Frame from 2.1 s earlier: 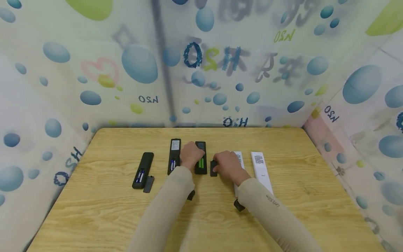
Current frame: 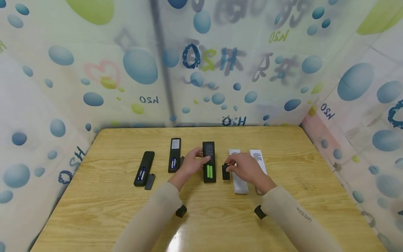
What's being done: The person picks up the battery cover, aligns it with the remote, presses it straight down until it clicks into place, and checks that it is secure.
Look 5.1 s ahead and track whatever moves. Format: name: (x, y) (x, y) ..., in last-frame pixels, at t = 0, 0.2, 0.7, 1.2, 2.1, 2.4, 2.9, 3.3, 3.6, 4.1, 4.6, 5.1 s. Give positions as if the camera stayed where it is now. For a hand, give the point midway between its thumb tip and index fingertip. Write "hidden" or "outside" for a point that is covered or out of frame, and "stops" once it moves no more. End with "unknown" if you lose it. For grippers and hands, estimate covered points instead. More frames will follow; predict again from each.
black battery cover: (225, 172) (225, 172) (217, 173) (210, 171) stops
right hand: (222, 168) (222, 168) (213, 168) (207, 165) (207, 167) (207, 167) (209, 166) stops

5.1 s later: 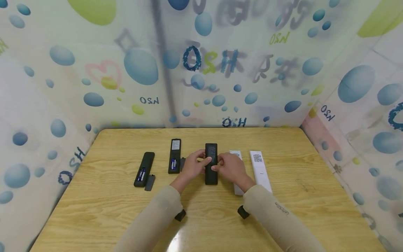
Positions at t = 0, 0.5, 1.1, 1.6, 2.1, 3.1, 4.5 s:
black remote with green batteries: (211, 164) (211, 164) (212, 164) (212, 165) (217, 171) (220, 175) (213, 169)
left hand: (207, 154) (207, 154) (207, 153) (206, 154) (212, 160) (212, 165) (170, 146)
right hand: (212, 166) (211, 165) (211, 166) (212, 163) (228, 159) (233, 163) (199, 167)

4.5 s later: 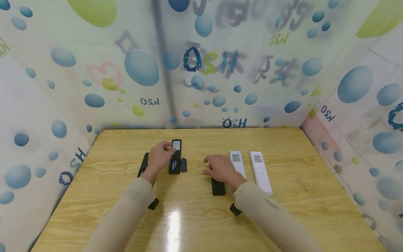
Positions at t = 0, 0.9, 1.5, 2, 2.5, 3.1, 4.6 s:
black remote with white label: (176, 157) (175, 157) (175, 156) (175, 157) (176, 156) (186, 154) (201, 163)
black battery cover: (184, 165) (184, 165) (184, 165) (185, 167) (185, 169) (197, 166) (213, 169)
left hand: (170, 147) (169, 150) (171, 151) (170, 150) (171, 150) (181, 146) (197, 155)
right hand: (200, 167) (181, 165) (180, 164) (182, 166) (183, 164) (194, 161) (209, 167)

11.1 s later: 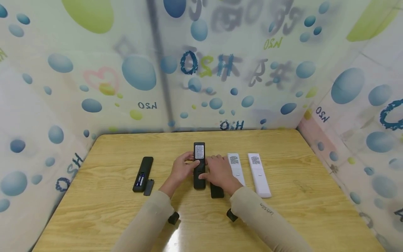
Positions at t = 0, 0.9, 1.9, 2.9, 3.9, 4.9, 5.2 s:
black remote with white label: (200, 166) (197, 175) (197, 175) (197, 176) (188, 178) stops
left hand: (195, 157) (192, 166) (191, 167) (190, 166) (146, 156) (140, 164) (140, 164)
right hand: (199, 172) (208, 168) (210, 171) (209, 172) (182, 177) (148, 185) (148, 186)

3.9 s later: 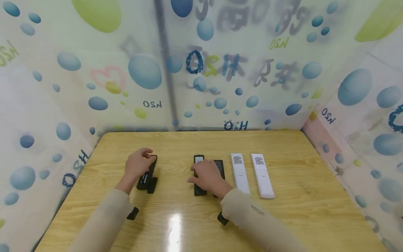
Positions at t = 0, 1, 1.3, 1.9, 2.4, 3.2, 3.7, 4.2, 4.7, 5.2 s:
plain rounded black remote: (147, 173) (147, 172) (147, 173) (147, 173) (148, 173) (168, 164) (180, 167) (182, 167) stops
dark gray battery cover: (152, 185) (152, 185) (152, 185) (153, 185) (154, 186) (180, 176) (191, 175) (193, 174) (183, 175) (183, 176)
left hand: (150, 154) (144, 162) (144, 162) (144, 162) (145, 162) (163, 152) (175, 155) (177, 155) stops
right hand: (185, 176) (152, 183) (152, 184) (149, 185) (152, 183) (176, 171) (188, 170) (189, 169) (179, 170) (178, 171)

